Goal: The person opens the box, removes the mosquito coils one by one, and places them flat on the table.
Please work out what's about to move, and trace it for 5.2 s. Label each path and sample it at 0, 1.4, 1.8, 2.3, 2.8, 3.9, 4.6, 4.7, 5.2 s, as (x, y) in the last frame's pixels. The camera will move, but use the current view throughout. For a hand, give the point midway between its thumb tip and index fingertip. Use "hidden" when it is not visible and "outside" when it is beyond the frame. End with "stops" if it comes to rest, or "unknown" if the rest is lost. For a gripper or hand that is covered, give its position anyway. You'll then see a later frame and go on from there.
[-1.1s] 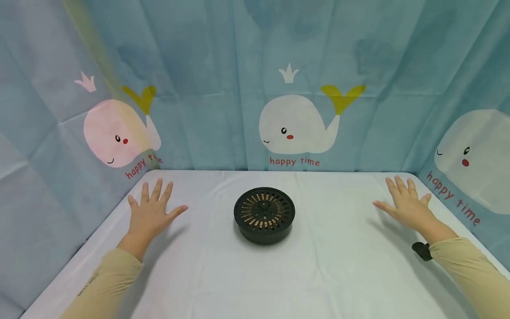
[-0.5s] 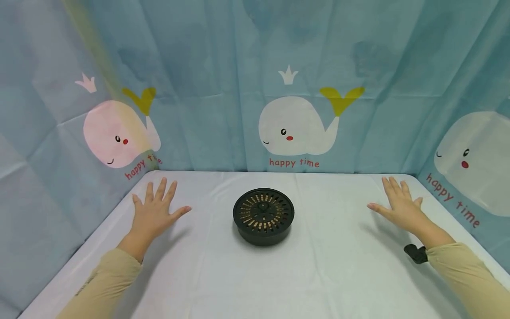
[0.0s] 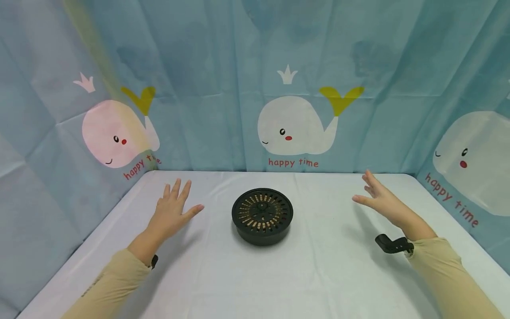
left hand: (189, 194) (242, 198) (253, 200) stops
right hand: (358, 182) (284, 209) (280, 214) stops

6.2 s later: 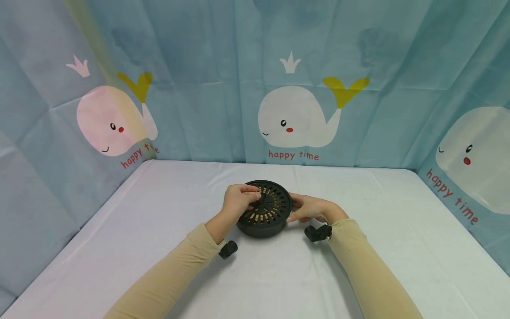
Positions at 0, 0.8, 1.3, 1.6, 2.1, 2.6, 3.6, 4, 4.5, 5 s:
black slotted round lid: (264, 202) (265, 202) (258, 195) (243, 193) (215, 194) (202, 200) (186, 210) (186, 212) stops
left hand: (255, 193) (254, 190) (244, 182) (229, 180) (200, 182) (187, 188) (174, 200) (173, 204) (167, 199) (176, 194)

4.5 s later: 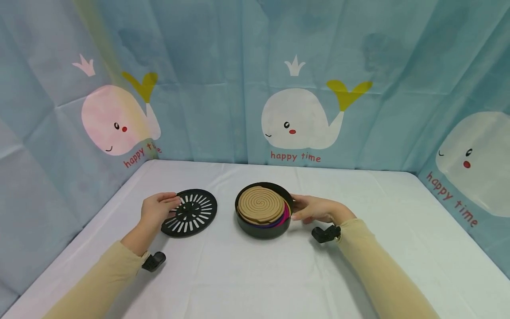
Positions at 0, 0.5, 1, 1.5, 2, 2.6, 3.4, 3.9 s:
left hand: (170, 199) (180, 193) (220, 203) (238, 205) stops
right hand: (283, 207) (291, 190) (282, 189) (281, 185) (278, 185) (282, 184) (272, 188) (266, 198)

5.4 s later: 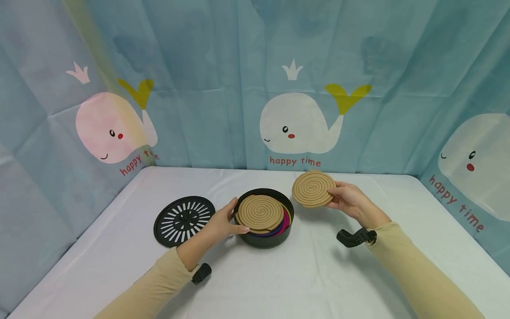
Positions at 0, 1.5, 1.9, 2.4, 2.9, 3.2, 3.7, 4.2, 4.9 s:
right hand: (324, 186) (333, 194) (340, 196) (342, 196) (333, 194) (320, 195) (293, 197) (284, 201) (283, 198)

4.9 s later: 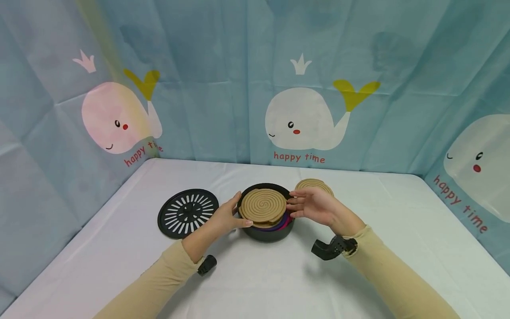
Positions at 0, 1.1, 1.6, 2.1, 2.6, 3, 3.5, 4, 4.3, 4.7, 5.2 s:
tan spiral mosquito coil: (264, 205) (259, 204) (282, 200) (317, 197) (345, 190) (363, 192) (371, 197) (376, 197) (379, 198) (379, 197) (373, 195)
right hand: (288, 194) (264, 200) (290, 195) (326, 192) (355, 188) (375, 190) (384, 194) unknown

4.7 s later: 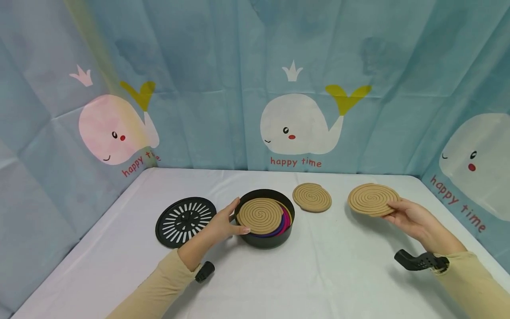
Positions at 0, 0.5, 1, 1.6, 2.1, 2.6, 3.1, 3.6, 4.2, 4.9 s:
tan spiral mosquito coil: (375, 199) (369, 198) (365, 196) (360, 197) (358, 200) stops
right hand: (385, 200) (380, 198) (375, 197) (371, 201) (376, 206) (380, 213) (383, 213) (371, 204) (338, 201) (306, 201)

